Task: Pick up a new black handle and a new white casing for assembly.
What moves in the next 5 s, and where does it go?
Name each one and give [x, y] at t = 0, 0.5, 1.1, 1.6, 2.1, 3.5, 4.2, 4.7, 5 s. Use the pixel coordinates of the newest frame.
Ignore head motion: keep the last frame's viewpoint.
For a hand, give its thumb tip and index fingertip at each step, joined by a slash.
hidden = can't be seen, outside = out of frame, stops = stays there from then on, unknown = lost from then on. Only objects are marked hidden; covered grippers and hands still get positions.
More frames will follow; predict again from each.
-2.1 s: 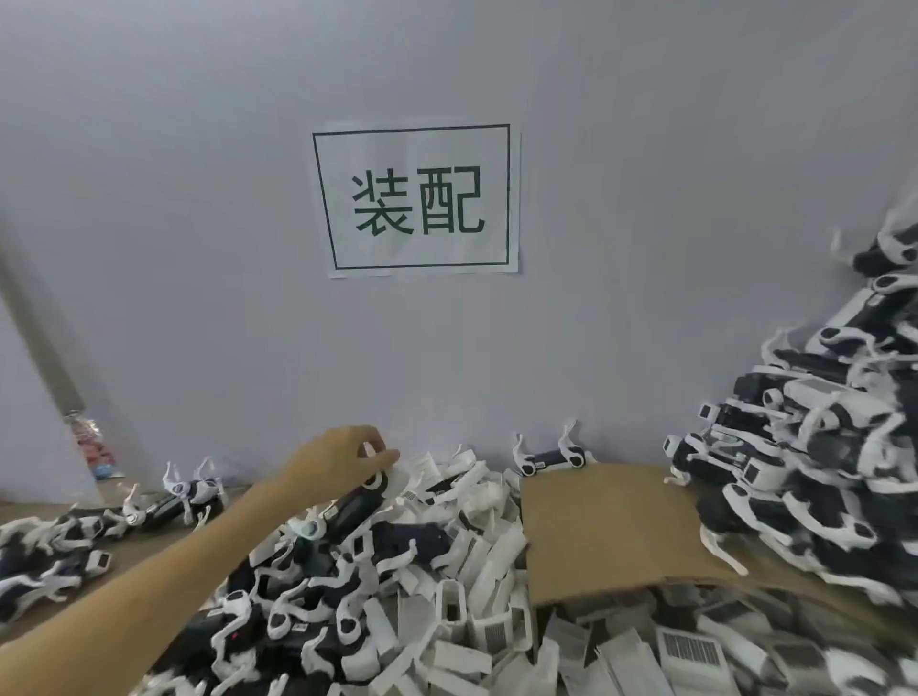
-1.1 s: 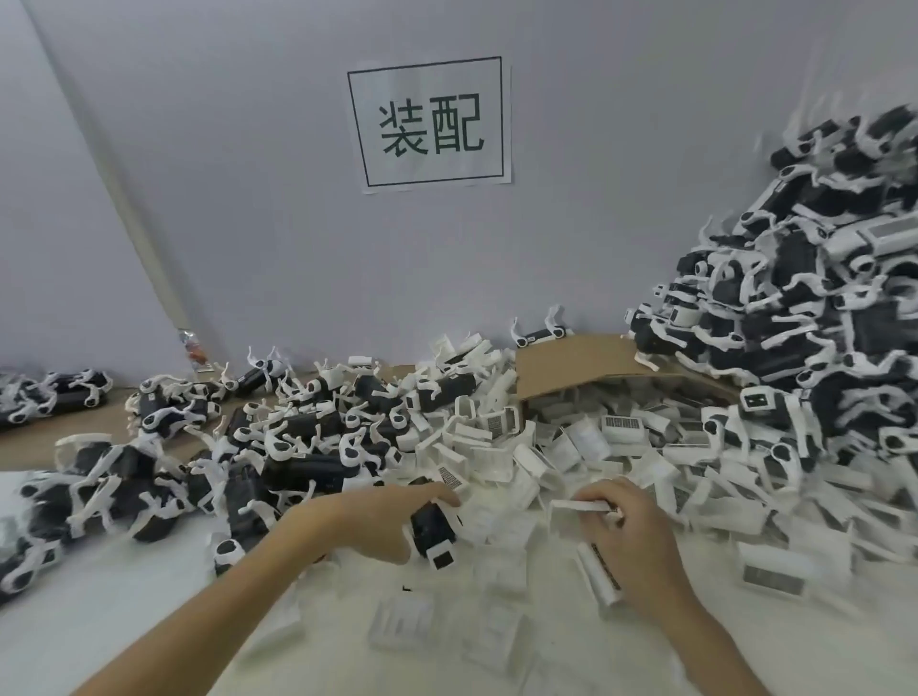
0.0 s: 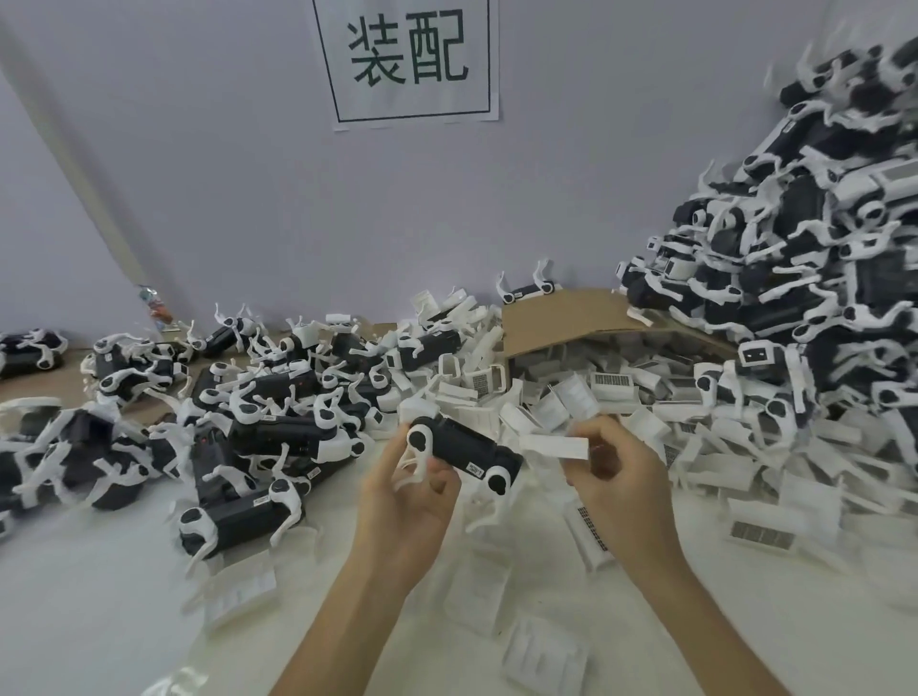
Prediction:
black handle with white legs: [463, 452] [501, 476] [470, 464] [524, 508] [505, 493] [520, 467] [532, 511] [639, 269] hidden
white casing with grid panel: [555, 446] [522, 435] [518, 442] [531, 469] [516, 472] [526, 477] [532, 508] [665, 264] hidden
left hand: [424, 426]/[436, 429] [462, 436]/[463, 462] [432, 433]/[438, 430] [490, 453]/[505, 469] [464, 443]/[477, 463] [543, 504]/[534, 459] [527, 478]/[535, 526] [429, 436]/[479, 478] [466, 452]/[511, 504]
right hand: [562, 452]/[562, 452] [542, 469]/[533, 448] [519, 489]/[517, 435] [526, 460]/[533, 454] [527, 465]/[527, 472] [517, 460]/[515, 445] [550, 450]/[532, 436] [707, 272]/[655, 273] [687, 299]/[679, 280]

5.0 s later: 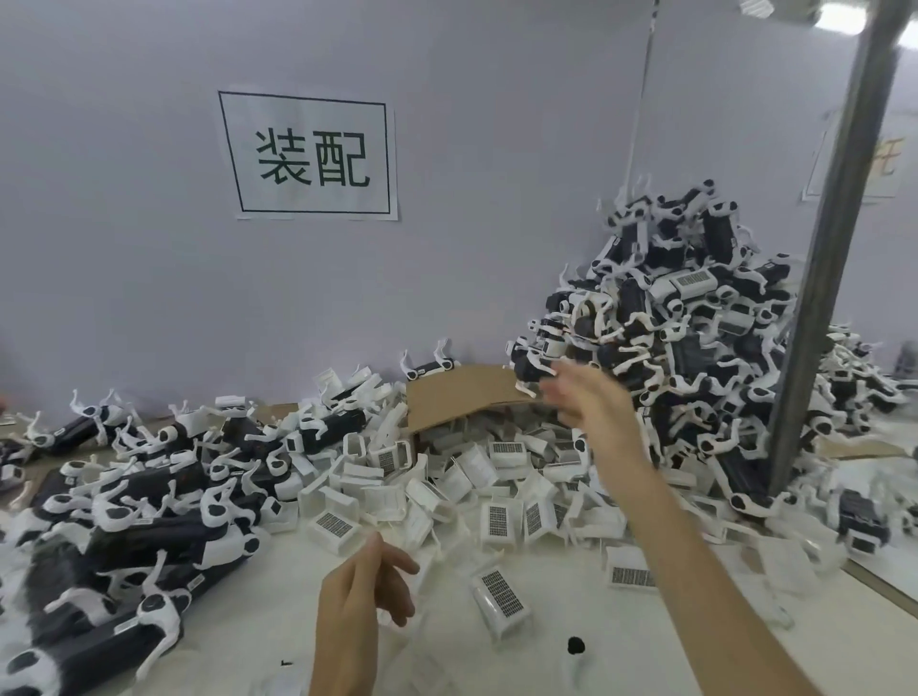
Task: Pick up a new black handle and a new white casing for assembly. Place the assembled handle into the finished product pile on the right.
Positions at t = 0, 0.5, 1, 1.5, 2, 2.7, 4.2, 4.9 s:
black handle with white legs: [161, 545] [161, 545] [161, 545] [161, 545] [161, 545] [161, 545] [365, 505] [359, 492]
white casing with grid panel: [499, 600] [499, 600] [499, 600] [499, 600] [499, 600] [465, 588] [498, 642] [455, 602]
left hand: [372, 533]/[417, 581] [335, 523]/[370, 535] [177, 530]/[235, 542] [211, 524]/[198, 545] [199, 531]/[227, 534] [214, 525]/[246, 537] [394, 564]/[385, 581] [379, 543]/[364, 579]
right hand: [553, 376]/[547, 361] [437, 602]/[429, 566] [439, 592]/[435, 585] [439, 593]/[435, 588] [441, 597]/[434, 591] [452, 590]/[434, 577] [458, 598]/[441, 609] [485, 533]/[467, 531]

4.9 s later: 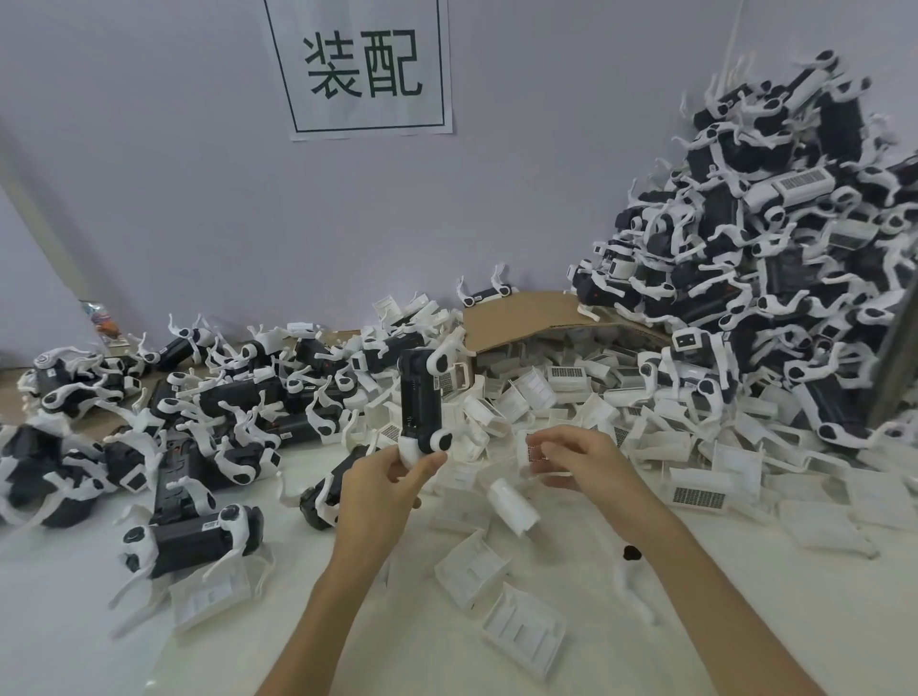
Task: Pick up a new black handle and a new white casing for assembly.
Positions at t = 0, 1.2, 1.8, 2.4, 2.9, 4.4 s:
black handle with white legs: [420, 403] [394, 379] [411, 381] [459, 403] [486, 411] [480, 432]
white casing with grid panel: [512, 507] [504, 491] [539, 434] [503, 428] [494, 433] [484, 449]
left hand: [440, 448]/[427, 479] [409, 426]/[413, 446] [417, 426]/[421, 452] [445, 453]/[430, 431] [461, 486]/[441, 437] [492, 471]/[465, 422]
right hand: [542, 447]/[525, 444] [508, 467]/[515, 466] [549, 415]/[537, 419] [519, 432]/[521, 416] [511, 439]/[520, 424] [492, 464]/[521, 384]

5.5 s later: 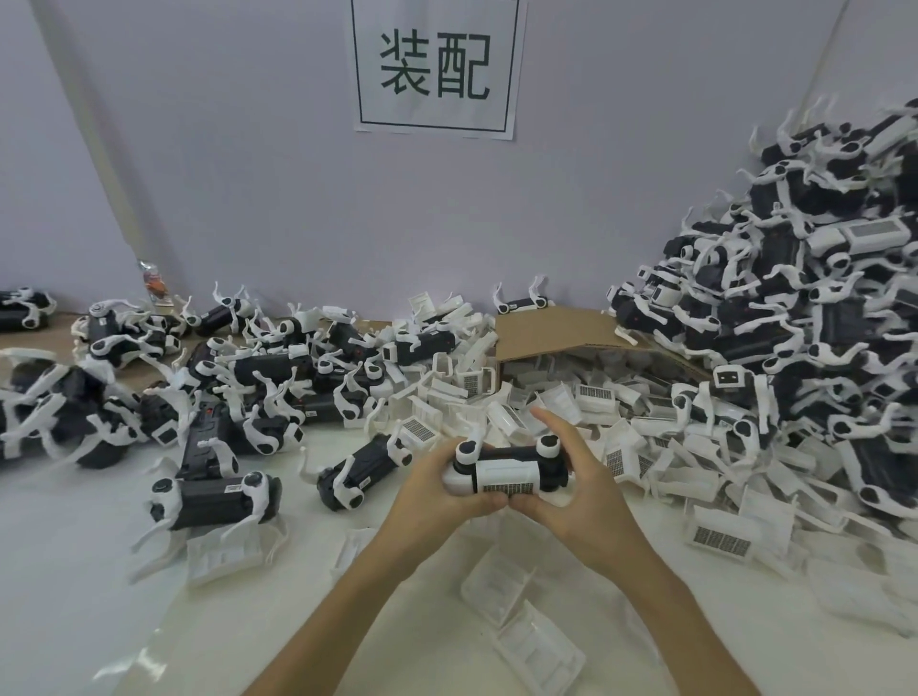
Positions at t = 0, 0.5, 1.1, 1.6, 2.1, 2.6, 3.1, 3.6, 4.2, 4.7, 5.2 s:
black handle with white legs: [506, 468] [503, 470] [502, 476] [500, 473] [505, 473] [504, 471] [506, 469] [505, 469] [485, 465] [503, 452] [512, 493]
white casing with grid panel: [506, 478] [505, 479] [507, 487] [504, 481] [508, 463] [513, 465] [510, 474] [507, 471] [488, 462] [511, 441] [515, 470]
left hand: [504, 499]/[495, 455] [501, 498]/[494, 458] [501, 511]/[494, 464] [500, 502]/[493, 459] [497, 454]/[490, 465] [511, 463]/[494, 453] [513, 486]/[497, 431] [509, 468]/[493, 436] [491, 448]/[464, 437] [455, 433]/[466, 429] [369, 423]/[385, 415]
right hand: [500, 498]/[524, 410] [502, 504]/[516, 440] [505, 508]/[513, 449] [501, 487]/[511, 447] [531, 456]/[521, 426] [531, 436]/[527, 423] [516, 477]/[528, 426] [509, 477]/[522, 432] [499, 496]/[514, 412] [524, 453]/[516, 432] [541, 461]/[520, 490]

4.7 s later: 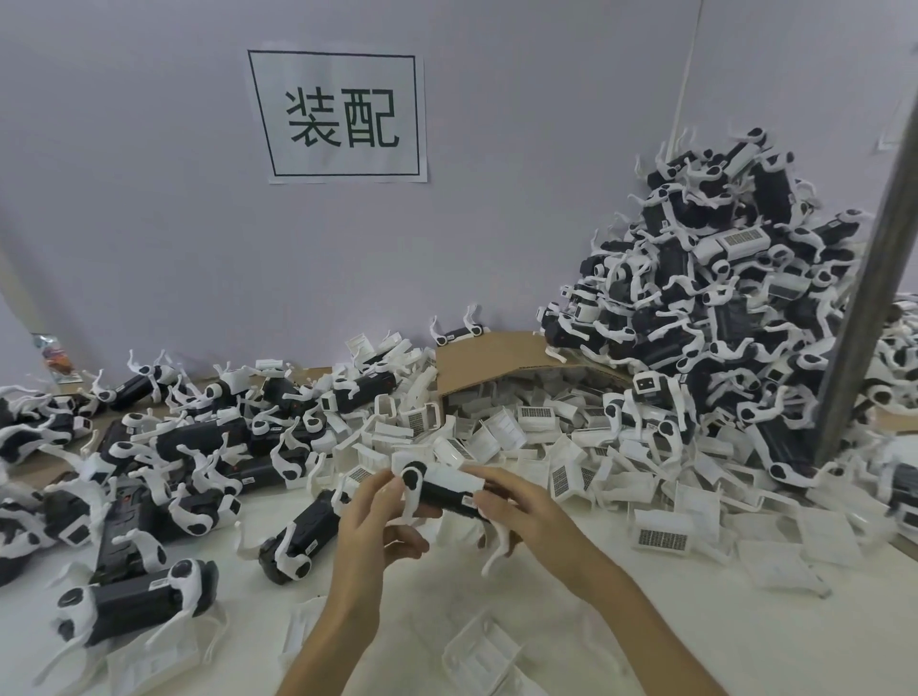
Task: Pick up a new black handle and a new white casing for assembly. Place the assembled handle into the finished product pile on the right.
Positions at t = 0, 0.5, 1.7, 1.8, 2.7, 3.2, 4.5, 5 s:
black handle with white legs: [448, 491] [461, 531] hidden hidden hidden hidden hidden hidden
white casing with grid panel: [455, 478] [461, 507] hidden hidden hidden hidden hidden hidden
black handle with white legs: [304, 535] [304, 535] [300, 525] [309, 503] [413, 495] [481, 449] [431, 478] [432, 501]
white casing with grid panel: hidden hidden [438, 579] [438, 579] [486, 531] [523, 502] [508, 521] [502, 490]
left hand: [398, 479]/[410, 473] [308, 484]/[323, 473] [328, 498]/[350, 507] [333, 486]/[358, 518] [477, 555]/[450, 595] [424, 486]/[436, 532] [406, 486]/[433, 480] [432, 506]/[417, 471]
right hand: [467, 490]/[459, 468] [484, 494]/[470, 526] [463, 550]/[438, 540] [462, 529]/[442, 523] [465, 472]/[453, 490] [535, 448]/[511, 456] [494, 477]/[482, 477] [500, 466]/[501, 444]

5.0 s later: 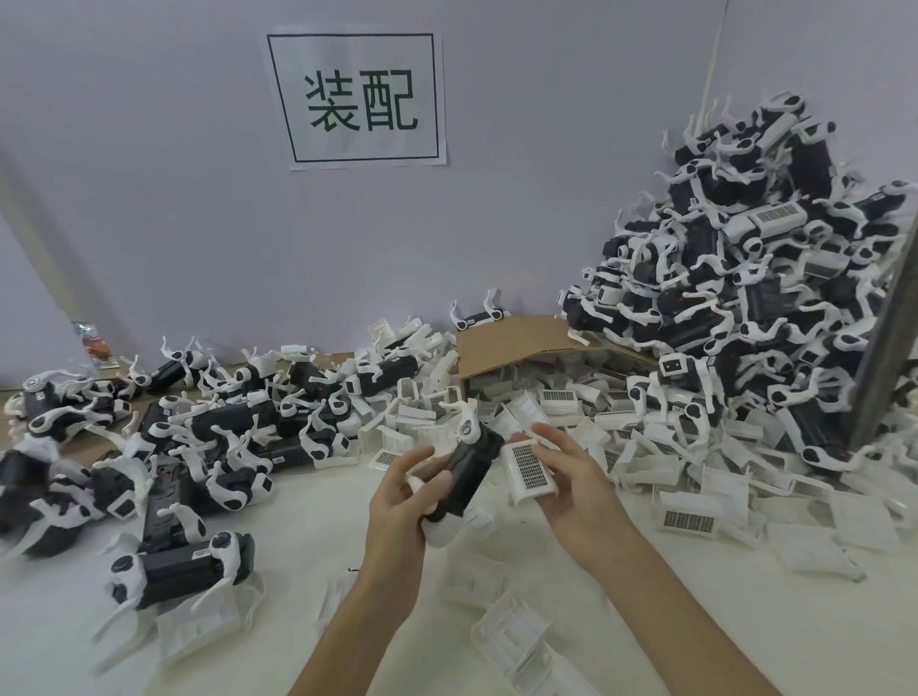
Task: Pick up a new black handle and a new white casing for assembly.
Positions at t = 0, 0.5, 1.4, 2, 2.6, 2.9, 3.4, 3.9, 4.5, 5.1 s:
black handle with white legs: [463, 474] [484, 480] [475, 475] [467, 472] [472, 478] [471, 479] [471, 485] [484, 500] [475, 500] [466, 492]
white casing with grid panel: [526, 469] [524, 470] [500, 479] [488, 477] [480, 479] [478, 479] [473, 490] [487, 509] [478, 509] [469, 490]
left hand: [457, 485]/[441, 451] [489, 502]/[477, 464] [462, 482]/[466, 465] [460, 491]/[455, 465] [471, 489]/[458, 466] [467, 490]/[456, 469] [458, 477]/[456, 468] [469, 489]/[469, 476] [478, 496]/[465, 479] [460, 474]/[439, 455]
right hand: [524, 447]/[524, 425] [521, 446]/[506, 439] [503, 457]/[508, 445] [492, 460]/[497, 455] [488, 458]/[504, 449] [485, 460]/[507, 458] [481, 469]/[489, 426] [482, 491]/[479, 468] [475, 496]/[477, 468] [462, 516]/[468, 445]

